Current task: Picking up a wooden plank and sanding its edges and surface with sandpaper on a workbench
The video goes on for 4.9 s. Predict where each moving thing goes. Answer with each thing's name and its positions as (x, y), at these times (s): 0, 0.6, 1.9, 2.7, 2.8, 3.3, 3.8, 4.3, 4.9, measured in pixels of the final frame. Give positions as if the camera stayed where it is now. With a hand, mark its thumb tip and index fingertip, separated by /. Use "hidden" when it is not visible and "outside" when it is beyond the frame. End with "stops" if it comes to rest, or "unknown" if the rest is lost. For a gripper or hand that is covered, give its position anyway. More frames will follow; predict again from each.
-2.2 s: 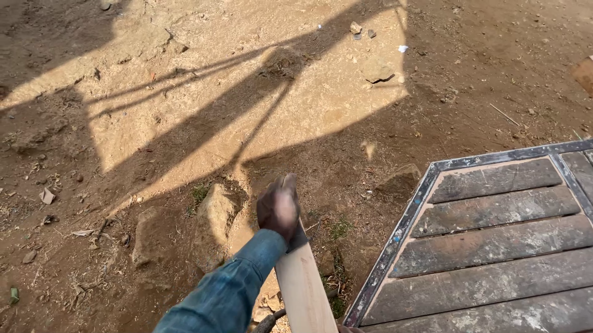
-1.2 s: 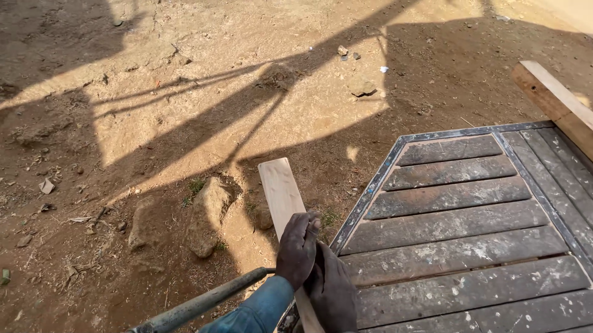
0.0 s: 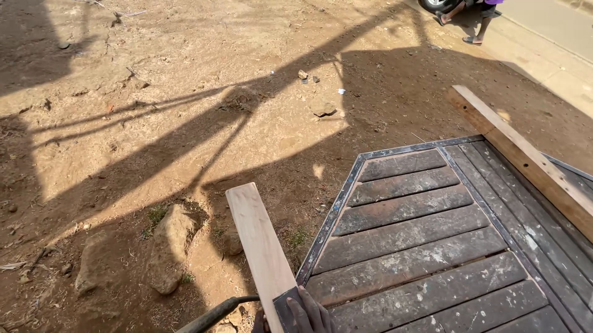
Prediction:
light wooden plank: hidden (276, 272) (279, 275) (282, 269) (283, 269) (293, 282) (292, 273) stops
right hand: (298, 310)/(288, 298) (287, 315)/(284, 291) (279, 308)/(279, 289) (275, 292)/(285, 296) (276, 298)/(286, 304) (271, 276)/(283, 288) (273, 293)/(284, 305) (272, 286)/(283, 298) (276, 294)/(286, 308)

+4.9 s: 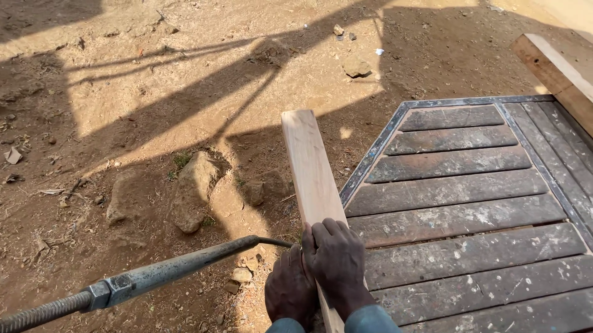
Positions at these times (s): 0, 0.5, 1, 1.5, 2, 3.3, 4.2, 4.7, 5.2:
light wooden plank: (322, 215) (331, 213) (334, 225) (340, 227) (343, 234) (345, 231) (346, 235) (348, 236) (350, 227)
dark sandpaper piece: hidden hidden hidden hidden hidden (343, 229) (347, 228) (348, 248) (347, 234)
left hand: (308, 258)/(299, 250) (312, 258)/(301, 254) (315, 257)/(302, 255) (319, 257)/(302, 252) (320, 259)/(302, 249) (326, 261)/(308, 236) (329, 262)/(306, 236) (330, 265)/(327, 238) (333, 267)/(328, 234)
right hand: (307, 226)/(316, 242) (311, 224)/(321, 240) (307, 198)/(318, 214) (323, 267)/(336, 286) (324, 262)/(336, 280) (318, 179)/(330, 190) (325, 172)/(334, 191) (325, 189)/(334, 208) (331, 211)/(339, 229)

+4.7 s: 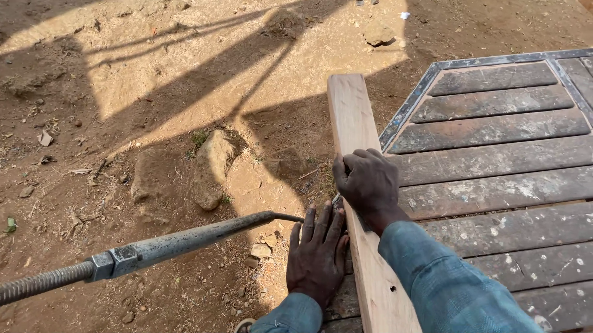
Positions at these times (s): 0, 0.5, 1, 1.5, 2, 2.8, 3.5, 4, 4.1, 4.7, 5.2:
light wooden plank: (365, 208) (368, 198) (363, 204) (368, 195) (370, 189) (369, 207) (367, 217) (365, 208) (367, 207) (370, 188) (364, 193)
dark sandpaper piece: (365, 220) (364, 205) (362, 191) (367, 219) (366, 235) (367, 188) (367, 215) (366, 197) (366, 205) (365, 202) (365, 199)
left hand: (346, 238)/(342, 211) (349, 241)/(343, 205) (351, 242)/(345, 207) (352, 240)/(347, 207) (351, 241)/(347, 209) stops
right hand: (338, 157)/(349, 177) (345, 180)/(355, 199) (340, 131)/(350, 151) (343, 157)/(354, 180) (347, 171)/(357, 191) (349, 128)/(359, 149) (346, 149)/(357, 173) (346, 135)/(354, 155) (347, 140)/(357, 163) (334, 204)/(348, 222) (345, 135)/(355, 157)

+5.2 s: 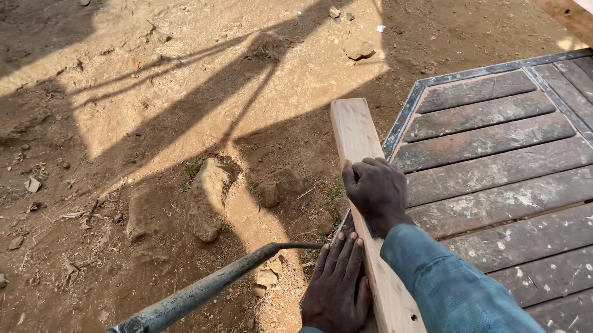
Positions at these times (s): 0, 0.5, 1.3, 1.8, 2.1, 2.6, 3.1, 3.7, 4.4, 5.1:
light wooden plank: (372, 222) (380, 226) (385, 215) (379, 228) (378, 226) (386, 211) (390, 204) (395, 196) (392, 199) (400, 218)
dark sandpaper piece: (373, 227) (389, 275) (409, 296) (378, 228) (377, 246) hidden hidden hidden hidden (402, 312)
right hand: (346, 164)/(358, 184) (355, 210)/(370, 230) (371, 221)/(383, 243) (346, 165)/(358, 187) (344, 182)/(357, 203) (334, 208)/(351, 224) (335, 195)/(348, 199) (344, 189)/(340, 192) (359, 223)/(364, 222) (367, 241)/(370, 238)

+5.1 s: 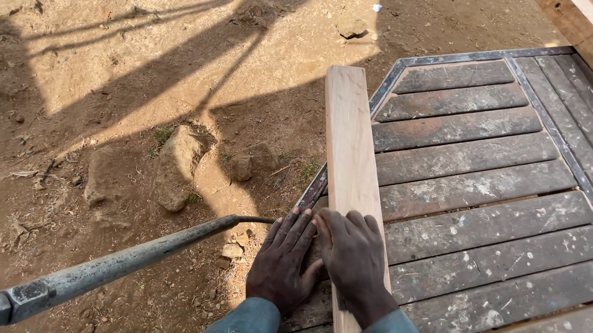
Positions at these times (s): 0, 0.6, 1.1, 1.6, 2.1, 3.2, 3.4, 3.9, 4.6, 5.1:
light wooden plank: (355, 198) (355, 187) (350, 199) (348, 212) (351, 209) (349, 197) (345, 200) (344, 181) (345, 189) (344, 189)
dark sandpaper piece: (343, 291) (349, 268) (351, 270) (363, 261) (363, 241) (366, 208) (357, 186) (364, 255) (357, 200) (353, 167)
left hand: (323, 259)/(315, 220) (325, 258)/(325, 222) (328, 263)/(325, 223) (327, 262)/(326, 221) (328, 262)/(327, 220) (328, 261)/(324, 217) (327, 259)/(323, 218) (325, 258)/(322, 217) stops
right hand: (317, 219)/(320, 216) (333, 194)/(334, 193) (333, 201)/(335, 198) (347, 189)/(353, 194) (346, 171)/(354, 182) (352, 140)/(364, 159) (349, 124)/(358, 140) (343, 188)/(348, 187) (333, 226)/(339, 222) (342, 103)/(344, 111)

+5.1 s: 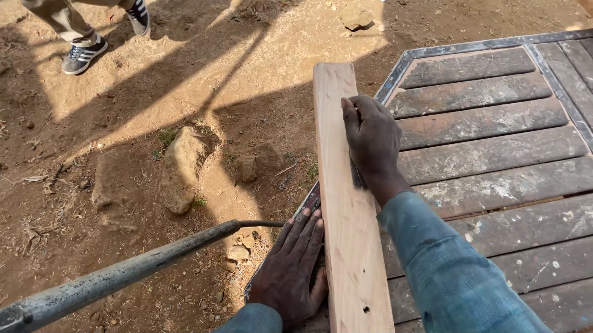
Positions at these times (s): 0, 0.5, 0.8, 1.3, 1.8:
light wooden plank: (348, 196) (344, 198) (341, 203) (341, 208) (338, 214)
dark sandpaper piece: (359, 171) (369, 242) (362, 257) (358, 222) (353, 233)
right hand: (346, 102)/(349, 110) (347, 171)/(348, 170) (348, 183)/(348, 181) (353, 150)/(352, 155) (334, 163)/(336, 159)

